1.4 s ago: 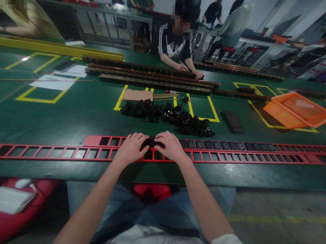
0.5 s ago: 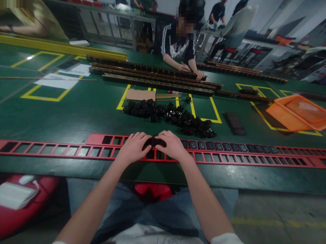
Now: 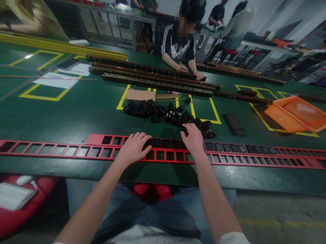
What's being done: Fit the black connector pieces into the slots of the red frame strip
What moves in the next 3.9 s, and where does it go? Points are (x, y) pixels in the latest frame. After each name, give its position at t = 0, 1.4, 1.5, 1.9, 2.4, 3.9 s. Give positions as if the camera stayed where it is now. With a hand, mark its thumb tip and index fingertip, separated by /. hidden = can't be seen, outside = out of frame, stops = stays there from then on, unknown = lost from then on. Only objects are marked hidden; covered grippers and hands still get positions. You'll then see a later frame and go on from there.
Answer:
left hand: (151, 145)/(152, 139) (151, 145)/(153, 139) (151, 145)/(153, 139) (151, 145)/(153, 139) (151, 145)/(152, 139) (138, 138)/(142, 138)
right hand: (183, 131)/(182, 125) (155, 126)/(155, 118) (155, 126)/(154, 117) (156, 125)/(156, 121) (157, 123)/(157, 119) (154, 129)/(153, 121)

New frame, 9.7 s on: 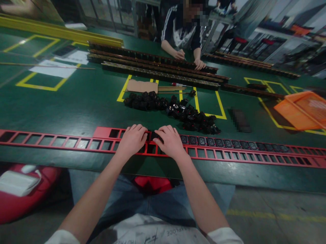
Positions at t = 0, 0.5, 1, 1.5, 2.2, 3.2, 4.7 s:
red slotted frame strip: (214, 142) (214, 142) (214, 142) (214, 142) (216, 143) (216, 142) (221, 143)
black square connector piece: (155, 136) (155, 136) (155, 136) (156, 137) (156, 137) hidden (162, 137)
right hand: (154, 139)/(154, 133) (153, 141)/(154, 134) (153, 140)/(154, 133) (153, 140)/(156, 135) (152, 141)/(155, 135) (152, 138)/(153, 135) (169, 118)/(167, 108)

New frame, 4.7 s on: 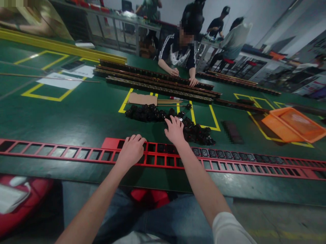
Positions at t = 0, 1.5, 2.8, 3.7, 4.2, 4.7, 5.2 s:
black square connector piece: hidden (167, 124) (166, 129) (155, 139) (153, 146) stops
right hand: (167, 130)/(165, 120) (167, 125)/(165, 119) (160, 127)/(160, 129) (151, 141)/(151, 133) (149, 150)/(152, 141) (149, 152)/(152, 143) (149, 153)/(153, 144)

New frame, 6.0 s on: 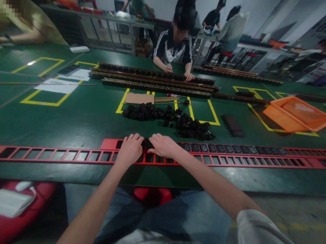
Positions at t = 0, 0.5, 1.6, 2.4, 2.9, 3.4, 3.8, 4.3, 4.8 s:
black square connector piece: (149, 144) (150, 143) (149, 143) (150, 142) (149, 139) (149, 139) (148, 138) (147, 138) (150, 134)
right hand: (149, 151)/(152, 142) (149, 149)/(151, 141) (149, 148)/(151, 139) (149, 149)/(152, 139) (151, 145)/(150, 132) (150, 145)/(149, 138) (150, 142)/(149, 137) (147, 143)/(148, 134) (149, 138)/(150, 132)

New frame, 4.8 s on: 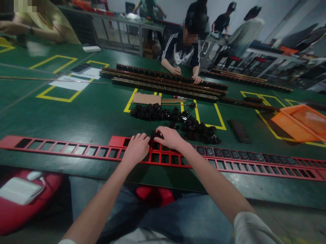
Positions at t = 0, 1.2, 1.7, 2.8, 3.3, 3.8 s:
black square connector piece: (155, 135) (154, 130) (153, 134) (170, 145) (179, 144) (167, 147)
right hand: (155, 138)/(155, 133) (157, 132)/(152, 126) (154, 137)/(151, 132) (169, 149)/(165, 138) (177, 143)/(175, 138) (165, 150)/(162, 140)

